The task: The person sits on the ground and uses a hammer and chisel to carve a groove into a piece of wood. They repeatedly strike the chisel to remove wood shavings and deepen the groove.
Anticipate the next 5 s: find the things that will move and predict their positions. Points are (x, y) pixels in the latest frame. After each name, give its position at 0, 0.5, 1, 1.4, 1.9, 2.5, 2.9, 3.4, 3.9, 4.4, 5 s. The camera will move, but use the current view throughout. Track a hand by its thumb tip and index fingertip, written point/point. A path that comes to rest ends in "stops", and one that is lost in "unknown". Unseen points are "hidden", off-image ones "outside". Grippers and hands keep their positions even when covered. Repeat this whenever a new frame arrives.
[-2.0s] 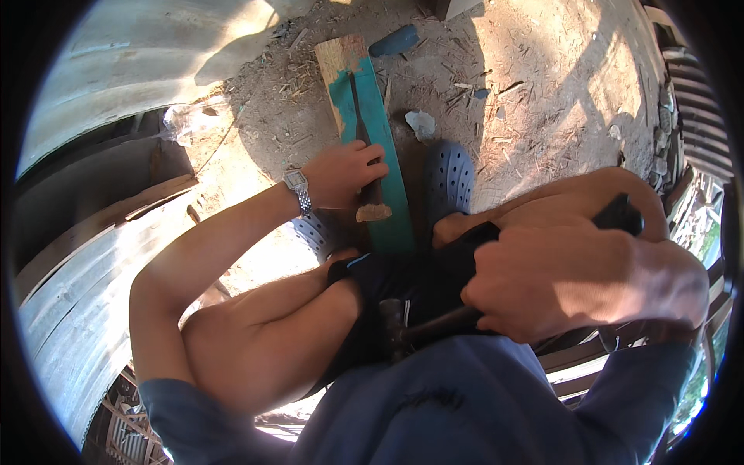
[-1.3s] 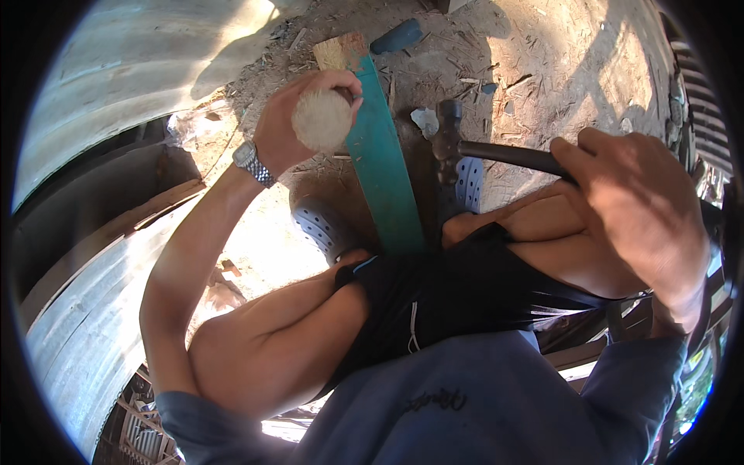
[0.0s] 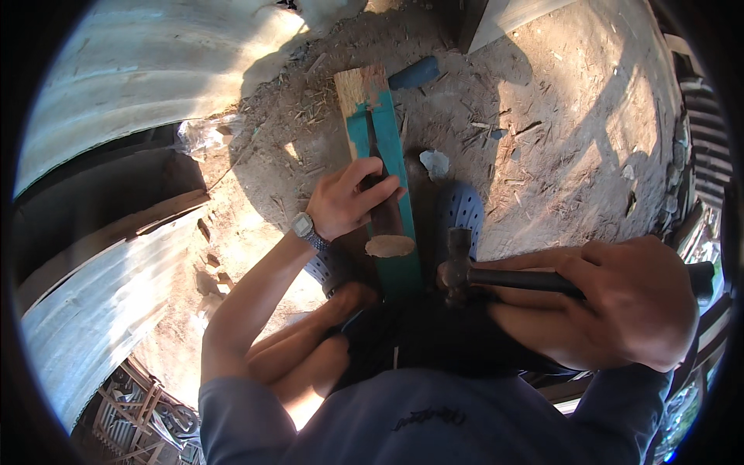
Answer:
wooden-handled chisel: (381, 192) (382, 191) (382, 197) (388, 197) (389, 198) (380, 186) (390, 205) (392, 199) (403, 200) (398, 198) (389, 194)
black-handled ball-peen hammer: (544, 281) (517, 288) (489, 280) (477, 301) (471, 352) (463, 349) (477, 311) (491, 295) (494, 302) (496, 303) (506, 286)
left hand: (389, 195)/(397, 184) (395, 190)/(393, 180) (397, 203)/(396, 195) (401, 207)/(399, 199) (404, 198)/(399, 194) (397, 187)/(392, 177) (401, 215)/(403, 205) (412, 206)/(408, 197) (420, 203)/(416, 198) (413, 206)/(412, 194) (407, 206)/(403, 194)
right hand: (548, 303)/(548, 269) (533, 316)/(522, 286) (481, 310)/(511, 289) (461, 338)/(501, 314) (468, 359)/(501, 329) (467, 348)/(503, 319) (479, 330)/(511, 298) (495, 324)/(530, 293) (497, 334)/(527, 293) (499, 335)/(528, 294) (501, 318)/(532, 287)

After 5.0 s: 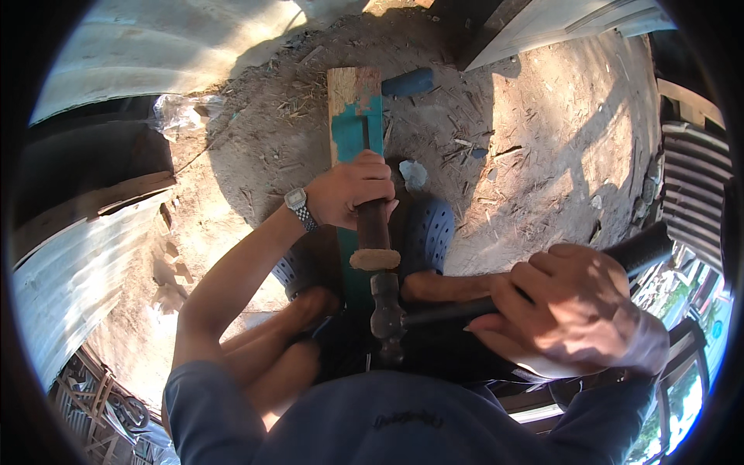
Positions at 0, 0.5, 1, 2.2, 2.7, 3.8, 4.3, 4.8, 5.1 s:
wooden-handled chisel: (371, 200) (370, 206) (368, 207) (374, 204) (396, 267) (429, 192) (377, 128) (441, 252) (443, 274)
black-handled ball-peen hammer: (491, 305) (472, 307) (467, 297) (493, 320) (549, 163) (519, 193) (533, 187) (534, 193) (528, 195)
left hand: (387, 214)/(386, 203) (384, 220)/(383, 207) (385, 215)/(383, 206) (379, 220)/(386, 205) (407, 273)/(402, 261) (438, 212)/(438, 196) (405, 124)/(400, 136) (434, 262)/(437, 248) (429, 281)/(435, 263)
right hand: (485, 334)/(515, 307) (472, 347)/(516, 323) (465, 337)/(501, 314) (506, 335)/(527, 307) (556, 194)/(575, 184) (518, 216)/(535, 210) (547, 208)/(560, 212) (546, 204)/(552, 214) (537, 213)/(542, 220)

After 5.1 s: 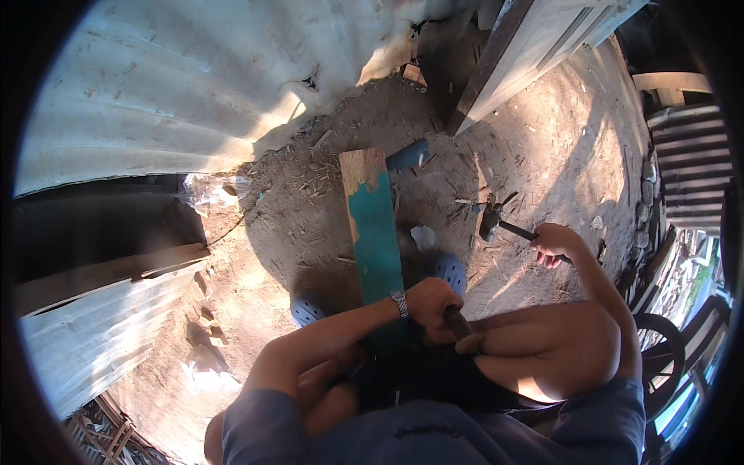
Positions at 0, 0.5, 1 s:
wooden-handled chisel: (455, 320) (424, 308) (358, 226)
black-handled ball-peen hammer: (521, 234) (496, 266) (488, 265)
left hand: (443, 327)/(447, 311) (430, 309)/(425, 296) (381, 225)/(379, 227)
right hand: (532, 247)/(538, 253) (488, 284)/(490, 290) (474, 279)/(475, 280)

